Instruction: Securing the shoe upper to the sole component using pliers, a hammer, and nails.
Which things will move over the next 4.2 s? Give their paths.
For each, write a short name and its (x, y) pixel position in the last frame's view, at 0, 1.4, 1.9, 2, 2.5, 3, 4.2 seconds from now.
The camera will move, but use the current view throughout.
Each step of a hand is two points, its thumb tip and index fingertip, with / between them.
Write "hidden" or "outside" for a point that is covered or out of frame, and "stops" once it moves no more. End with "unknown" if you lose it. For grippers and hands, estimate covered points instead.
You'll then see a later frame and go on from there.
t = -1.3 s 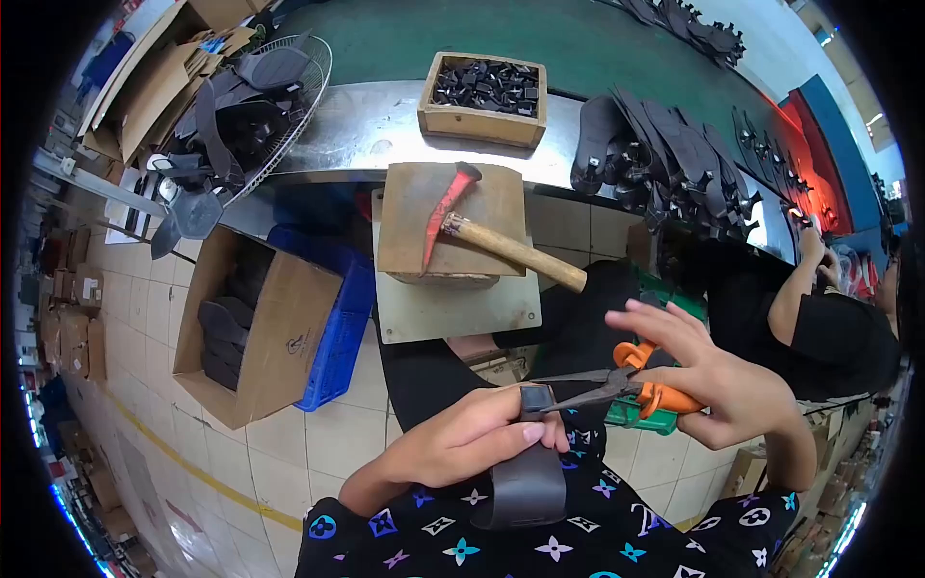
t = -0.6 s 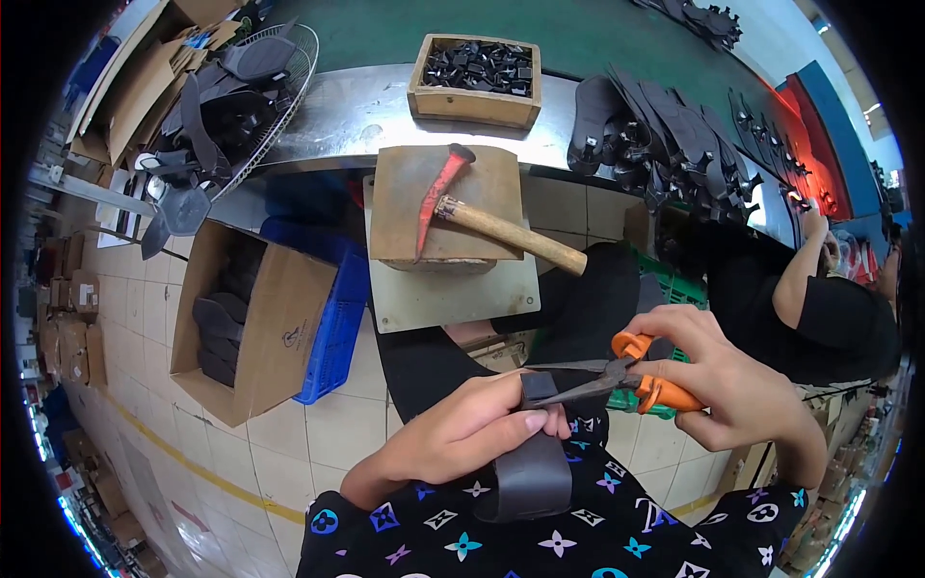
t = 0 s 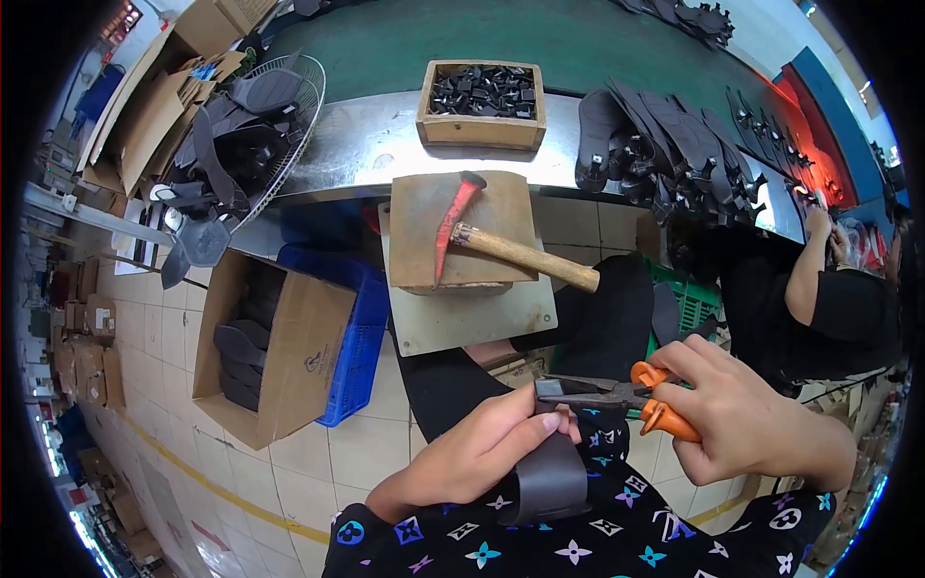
orange-handled pliers: (629, 396) (566, 112) stops
red-headed hammer: (494, 246) (494, 246) (494, 246) (494, 246) (487, 241) (688, 389) (705, 304)
dark heeled shoe sole: (551, 471) (500, 461) (668, 368) (667, 356) (682, 345) stops
dark heeled shoe sole: hidden hidden hidden hidden (508, 170) (459, 278) (492, 268)
left hand: (552, 420)/(575, 416) (477, 404)/(491, 405) (630, 181)/(623, 148) (628, 161)/(627, 143) (521, 33)/outside (453, 183)/(417, 176) (576, 372)/(581, 345)
right hand: (682, 437)/(661, 407) (554, 146)/(559, 133) (683, 343)/(681, 338) (683, 334)/(683, 331) (494, 281)/(513, 228) (656, 384)/(659, 401) (611, 355)/(593, 316)

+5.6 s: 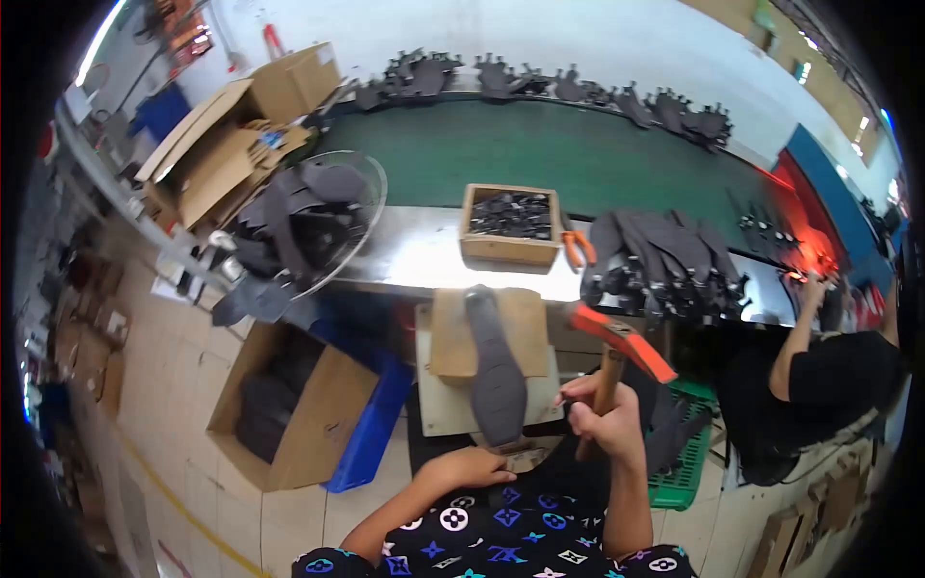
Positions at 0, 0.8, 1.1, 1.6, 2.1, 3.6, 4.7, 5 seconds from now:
red-headed hammer: (613, 364) (478, 307) (470, 330) (514, 303) (578, 318) (489, 366) stops
dark heeled shoe sole: (493, 368) (480, 394) (479, 400) (479, 392) (478, 390) (501, 500) (518, 522) (530, 514)
small black heel tip: (565, 409) hidden hidden (476, 327) (471, 331) (525, 469) (542, 494) (544, 486)
left hand: (503, 472)/(498, 461) (474, 338)/(472, 322) (474, 340)/(474, 318) (476, 336)/(472, 325) (477, 354)/(445, 299) (521, 480)/(540, 503) (533, 501)/(551, 511) (538, 500)/(555, 512)
right hand: (564, 409)/(560, 394) (482, 326)/(486, 317) (496, 335)/(484, 318) (512, 345)/(511, 314) (538, 369)/(536, 310) (540, 427)/(497, 465) (565, 457)/(510, 485) (574, 453)/(514, 481)

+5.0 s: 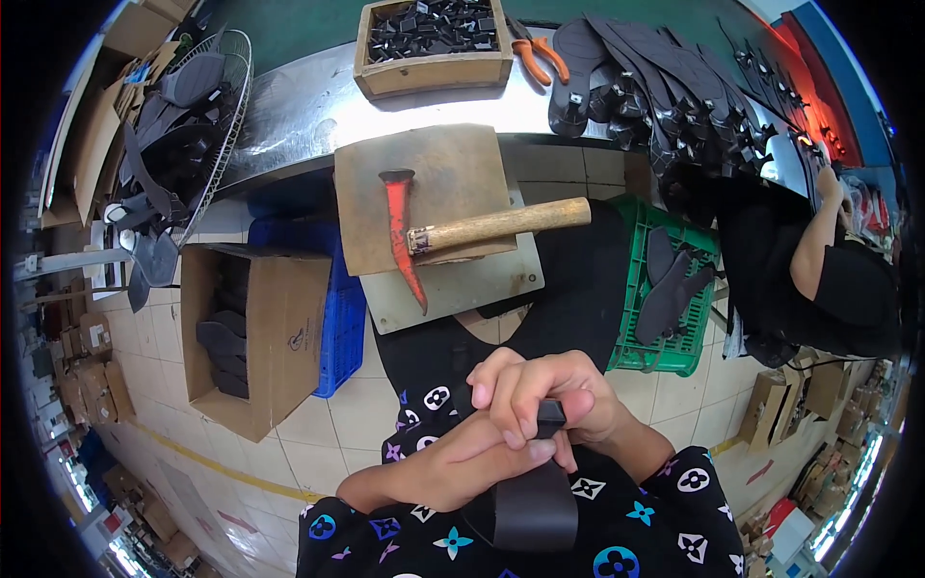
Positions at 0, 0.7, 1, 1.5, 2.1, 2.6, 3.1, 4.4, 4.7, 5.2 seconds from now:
red-headed hammer: (455, 233) (455, 233) (455, 233) (455, 233) (455, 233) (531, 218) (635, 290) (769, 278) (750, 294) (599, 150)
dark heeled shoe sole: (533, 501) (534, 506) (530, 504) (559, 374) (650, 300) hidden hidden hidden hidden hidden
dark heeled shoe sole: hidden hidden hidden hidden hidden (801, 31) (419, 227) (405, 184) (405, 184) (421, 229)
small black heel tip: (549, 413) (538, 413) (527, 402) hidden hidden hidden hidden hidden hidden hidden
small black heel tip: hidden hidden hidden hidden hidden hidden hidden (568, 267) (532, 336) (491, 166)
left hand: (543, 449)/(565, 454) (547, 453)/(571, 464) (540, 447)/(566, 455) (546, 390)/(559, 351) (754, 139)/(743, 101) unknown
right hand: (601, 407)/(509, 430) (603, 422)/(522, 390) (558, 426)/(503, 391) (613, 265)/(595, 232) (663, 297)/(669, 302) (557, 246)/(582, 193) (606, 308)/(619, 301) (624, 275)/(573, 207) (568, 360)/(541, 277) (501, 191)/(502, 166)

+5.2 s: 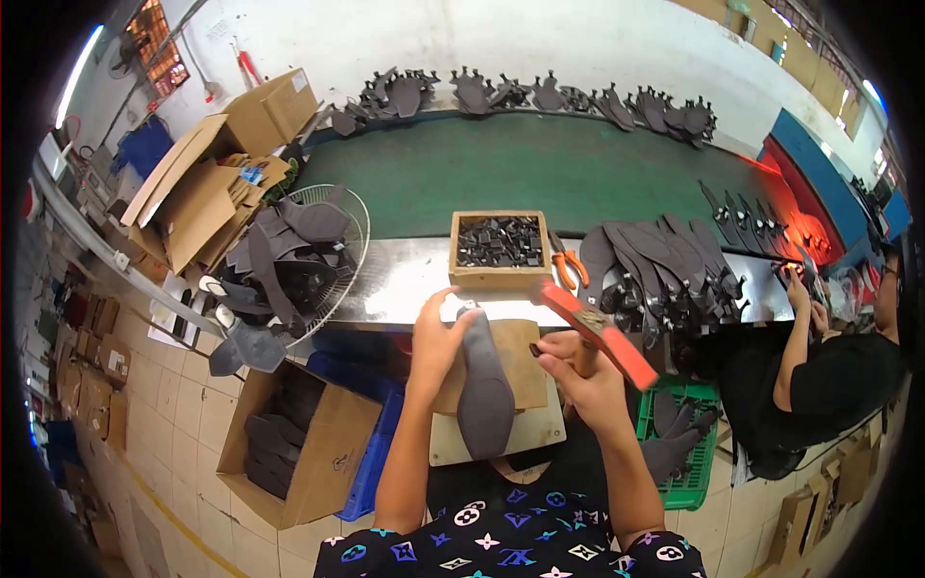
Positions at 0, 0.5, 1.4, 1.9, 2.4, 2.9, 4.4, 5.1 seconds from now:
red-headed hammer: (593, 340) (509, 325) (515, 343) (518, 340) (551, 331) (493, 384) stops
dark heeled shoe sole: (484, 387) (501, 419) (501, 417) (502, 417) (502, 424) (493, 503) (512, 526) (524, 534)
small black heel tip: (536, 350) (485, 339) hidden hidden (504, 383) (533, 462) (554, 498) (563, 500)
left hand: (468, 311)/(451, 295) (490, 353)/(485, 336) (494, 354)/(496, 340) (500, 370)/(455, 309) (503, 398)/(506, 381) (526, 481)/(545, 490) (549, 523)/(572, 533) (553, 519)/(575, 534)
right hand: (541, 364)/(542, 349) (500, 345)/(499, 332) (528, 393)/(526, 340) (541, 390)/(535, 350) (562, 368)/(554, 321) (542, 473)/(516, 455) (570, 505)/(532, 499) (575, 515)/(540, 501)

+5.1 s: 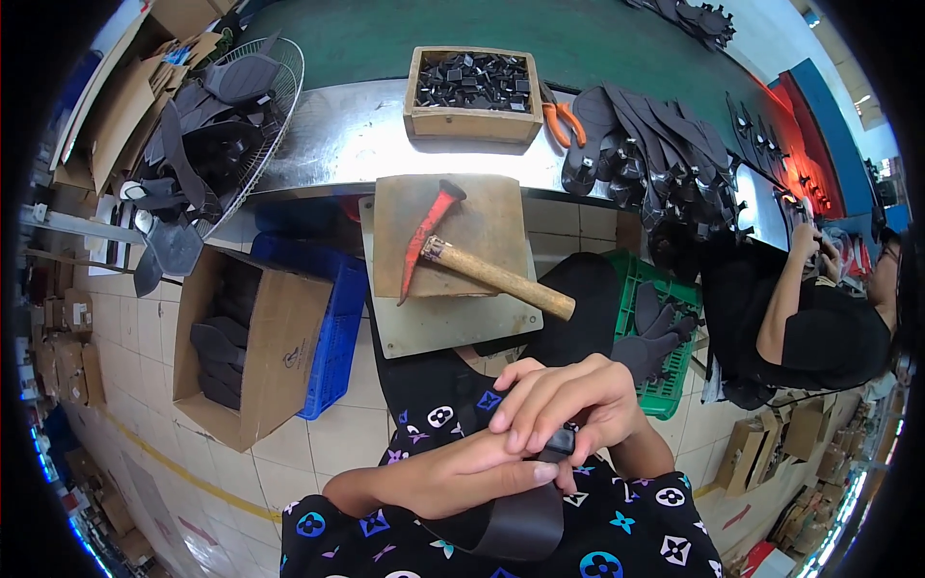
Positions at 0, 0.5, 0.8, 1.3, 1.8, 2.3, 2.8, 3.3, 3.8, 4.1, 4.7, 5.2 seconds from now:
red-headed hammer: (465, 263) (465, 263) (465, 263) (465, 263) (465, 263) (595, 314) (547, 216) (582, 239) (639, 318) (661, 319) (674, 267) (619, 265)
dark heeled shoe sole: (520, 520) (518, 518) (513, 467) hidden hidden hidden hidden hidden hidden hidden hidden hidden
dark heeled shoe sole: hidden hidden hidden hidden (350, 331) (420, 267) (434, 293) (437, 309) stops
small black heel tip: hidden hidden hidden hidden hidden hidden hidden hidden hidden hidden (549, 324) (523, 331)
left hand: (548, 467)/(570, 477) (541, 467)/(562, 480) (515, 408)/(530, 398) (116, 220)/(98, 230) (399, 269)/(346, 186) (409, 223)/(395, 215) (421, 251)/(415, 252) (425, 246)/(382, 225) (447, 76)/(448, 76) (463, 83)/(462, 78) (528, 337)/(538, 292) (507, 329)/(513, 301)
right hand: (582, 471)/(533, 444) (562, 471)/(525, 435) (511, 395)/(486, 388) (712, 174)/(725, 175) (530, 428)/(454, 308) (593, 342)/(596, 326) (523, 254)/(518, 233) (549, 263)/(551, 241) (600, 314)/(598, 298) (615, 313)/(611, 289) (557, 339)/(553, 302) (533, 332)/(529, 322)

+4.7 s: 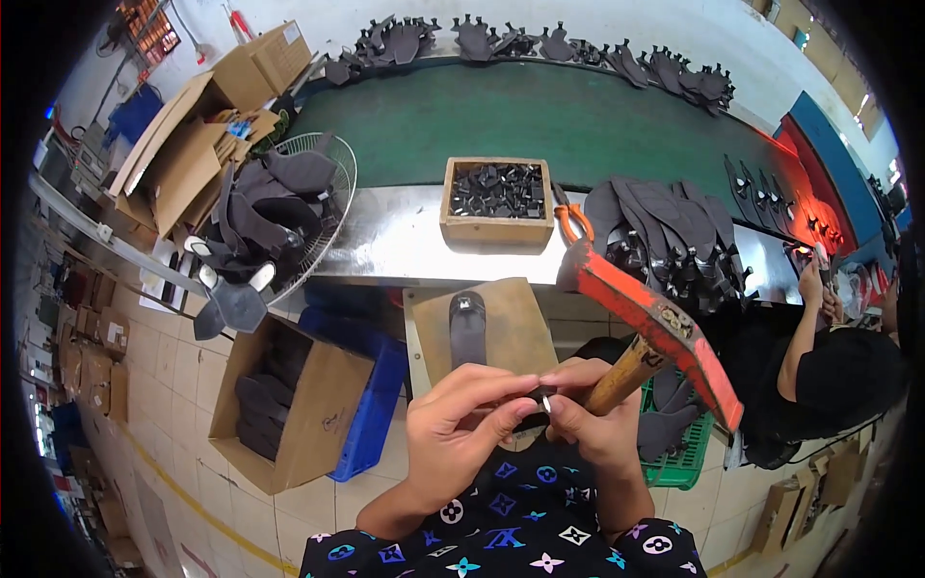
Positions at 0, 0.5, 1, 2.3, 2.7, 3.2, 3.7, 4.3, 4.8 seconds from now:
red-headed hammer: (643, 347) (604, 349) (538, 271) (633, 360) (523, 345) (483, 345) (492, 359) stops
dark heeled shoe sole: (468, 340) (468, 340) (481, 392) (499, 388) (507, 394) (508, 498) (509, 535) (537, 442) hidden
small black heel tip: (542, 396) (527, 403) (489, 317) (489, 323) (499, 361) (516, 426) (537, 476) hidden hidden
left hand: (525, 405)/(531, 371) (516, 403)/(518, 380) (488, 325)/(483, 310) (502, 352)/(454, 278) (502, 353)/(484, 299) (517, 450)/(518, 456) (534, 503)/(555, 509) (500, 457)/(517, 429) (254, 237)/(222, 223)
right hand: (548, 407)/(547, 380) (535, 404)/(532, 397) (507, 320)/(504, 311) (579, 413)/(580, 370) (569, 395)/(557, 348) (539, 373)/(505, 344) (556, 485)/(511, 476) (572, 399)/(574, 366) (718, 195)/(719, 203)

